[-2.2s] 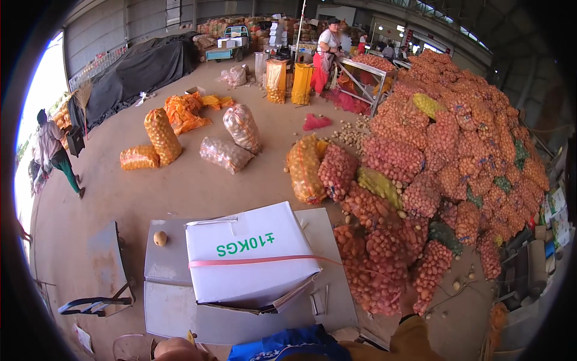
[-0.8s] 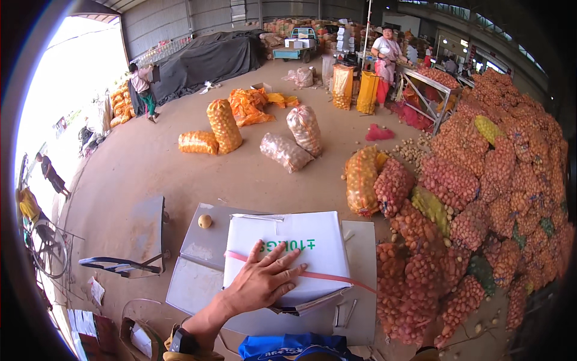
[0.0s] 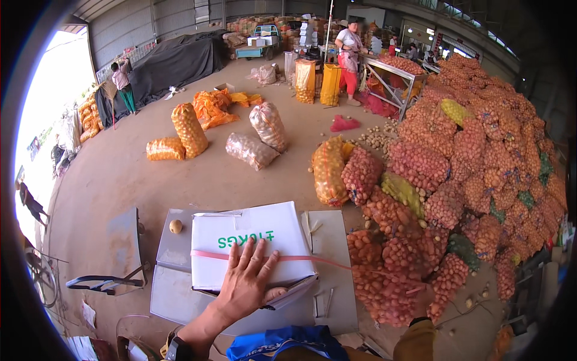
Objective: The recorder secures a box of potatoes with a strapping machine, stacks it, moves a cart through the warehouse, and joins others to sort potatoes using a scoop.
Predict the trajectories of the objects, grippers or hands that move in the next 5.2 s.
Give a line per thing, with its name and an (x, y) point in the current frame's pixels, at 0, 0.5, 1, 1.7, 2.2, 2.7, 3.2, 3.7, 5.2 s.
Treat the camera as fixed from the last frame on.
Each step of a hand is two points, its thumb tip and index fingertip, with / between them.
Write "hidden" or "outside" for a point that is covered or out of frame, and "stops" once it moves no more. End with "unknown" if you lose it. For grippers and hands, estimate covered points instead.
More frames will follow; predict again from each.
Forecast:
white cardboard potato box with green print: (251, 253) (256, 249) (256, 246) (272, 253) (271, 251) (268, 256) (195, 256) (225, 262) hidden
pink plastic strap: (288, 258) (310, 252) (289, 252) (274, 260) (274, 252) (254, 254) (189, 257) (212, 263) hidden
left hand: (285, 285)/(273, 254) (272, 294)/(281, 256) (272, 291)/(281, 253) (307, 298)/(317, 268) (228, 244)/(212, 210) (217, 216)/(221, 209) (160, 229)/(167, 227) (154, 261)/(161, 259) unknown
right hand: (423, 285)/(422, 286) (361, 268)/(357, 271) (320, 268)/(321, 270) (349, 256)/(351, 240) (325, 272)/(329, 242) (328, 263)/(322, 237) (242, 269)/(238, 240) (274, 244)/(275, 241) unknown

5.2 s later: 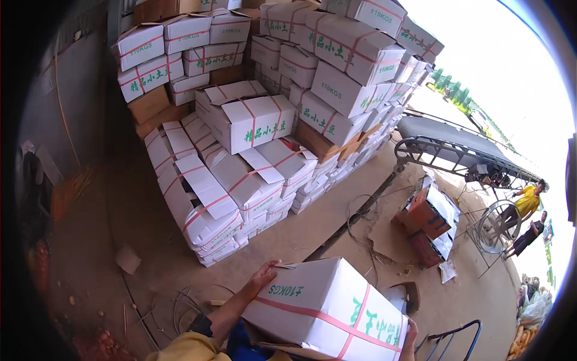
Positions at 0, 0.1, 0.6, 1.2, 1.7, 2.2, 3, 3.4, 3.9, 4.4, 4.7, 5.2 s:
white cardboard potato box with green print: (329, 309) (327, 287) (281, 167) (277, 149) hidden hidden hidden hidden hidden hidden hidden hidden
pink plastic strap: (316, 314) (310, 291) hidden hidden hidden hidden hidden hidden hidden hidden hidden hidden
blue platform push cart: (446, 343) (446, 343) (446, 343) (446, 343) (446, 343) (446, 343) outside outside hidden hidden hidden hidden
left hand: (277, 274)/(282, 261) (267, 257)/(270, 247) (240, 202)/(241, 206) (238, 165)/(242, 171) (333, 223)/(331, 229) (454, 314)/(449, 314) (469, 355)/(468, 352) outside outside unknown
right hand: (410, 318)/(399, 315) (409, 282)/(399, 281) (334, 107)/(327, 110) (290, 156)/(306, 142) (375, 320)/(384, 324) outside outside outside unknown

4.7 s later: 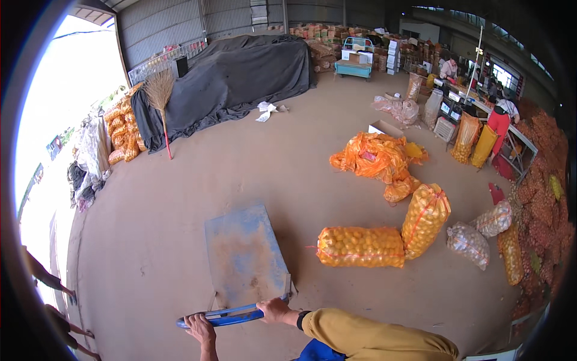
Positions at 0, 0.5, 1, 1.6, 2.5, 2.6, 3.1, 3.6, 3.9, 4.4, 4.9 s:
blue platform push cart: (245, 260) (232, 211) (240, 173) (259, 139) (294, 110) (297, 106) (319, 99) (337, 93) (348, 91) (362, 89) (374, 87)
left hand: (201, 316)/(201, 316) (170, 217)/(170, 220) (180, 158)/(179, 161) (216, 114)/(216, 116) (265, 83)/(265, 85) (270, 81)/(270, 82) (293, 73)/(292, 74) (314, 67)/(314, 68) (327, 65)/(326, 66) (346, 63)/(345, 64) (363, 64)/(362, 65)
right hand: (260, 314)/(261, 308) (207, 230)/(210, 224) (200, 170)/(204, 167) (230, 124)/(234, 122) (273, 88)/(276, 88) (278, 85)/(280, 84) (300, 77)/(302, 77) (319, 71)/(321, 71) (331, 68)/(333, 69) (350, 68)/(351, 68) (369, 70)/(370, 70)

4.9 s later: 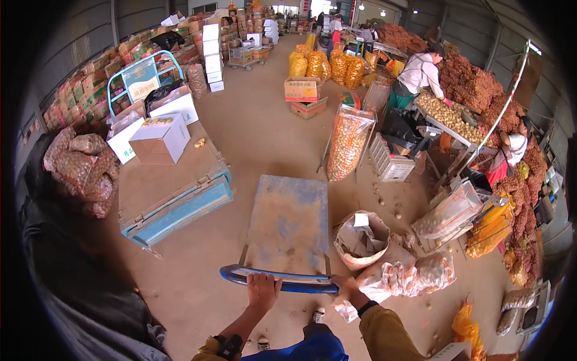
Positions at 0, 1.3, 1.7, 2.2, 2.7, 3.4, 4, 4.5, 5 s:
blue platform push cart: (288, 230) (289, 103) (279, 83) (271, 67) (270, 58) (268, 47) (271, 42) (279, 38) (286, 36)
left hand: (279, 280)/(269, 280) (279, 123)/(274, 125) (264, 93)/(263, 96) (246, 73)/(246, 76) (247, 63)/(247, 66) (252, 50)/(252, 52) (257, 44)/(257, 46) (271, 40)/(270, 42) (277, 37)/(276, 39)
right hand: (327, 290)/(331, 284) (323, 127)/(322, 123) (303, 102)/(301, 99) (280, 78)/(279, 77) (276, 65)/(275, 65) (274, 53)/(273, 52) (274, 46)/(274, 45) (286, 42)/(286, 42) (291, 40)/(290, 40)

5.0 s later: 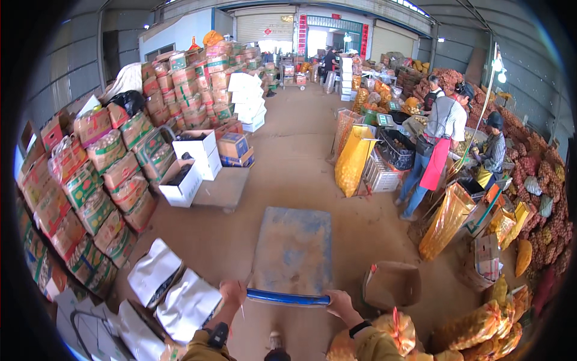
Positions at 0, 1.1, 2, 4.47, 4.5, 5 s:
blue platform push cart: (292, 255) (292, 122) (299, 93) (299, 75) (299, 75) (293, 76)
left hand: (241, 280)/(239, 286) (267, 131)/(265, 134) (287, 95)/(287, 97) (292, 71)/(293, 71) (291, 71)/(292, 72) (282, 72)/(284, 72)
right hand: (327, 301)/(325, 298) (306, 140)/(305, 138) (312, 100)/(311, 100) (289, 76)/(290, 76) (289, 76)/(289, 76) (280, 76)/(281, 76)

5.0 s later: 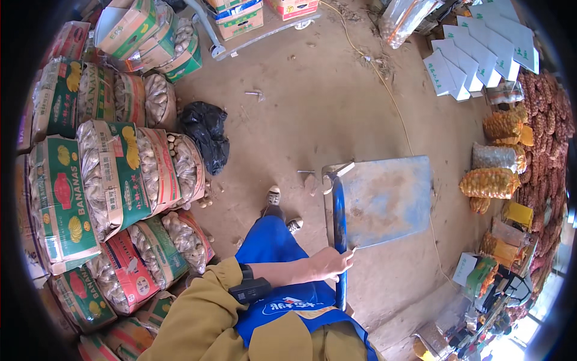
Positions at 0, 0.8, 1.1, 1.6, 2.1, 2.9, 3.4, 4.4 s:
blue platform push cart: (377, 204) (344, 216) (342, 227) (356, 210) (335, 124) (333, 155) (363, 188) (364, 135)
left hand: (334, 278)/(344, 262) (278, 294)/(280, 289) (274, 286)/(283, 278) (332, 180)/(333, 178) (310, 89)/(314, 89) (208, 166)/(214, 164) (215, 140)/(217, 135) (288, 82)/(299, 70)
right hand: (333, 304)/(338, 304) (289, 330)/(296, 332) (289, 322)/(295, 323) (299, 264)/(304, 262) (258, 188)/(263, 190) (256, 259)/(261, 246) (273, 238)/(278, 238) (291, 190)/(279, 188)

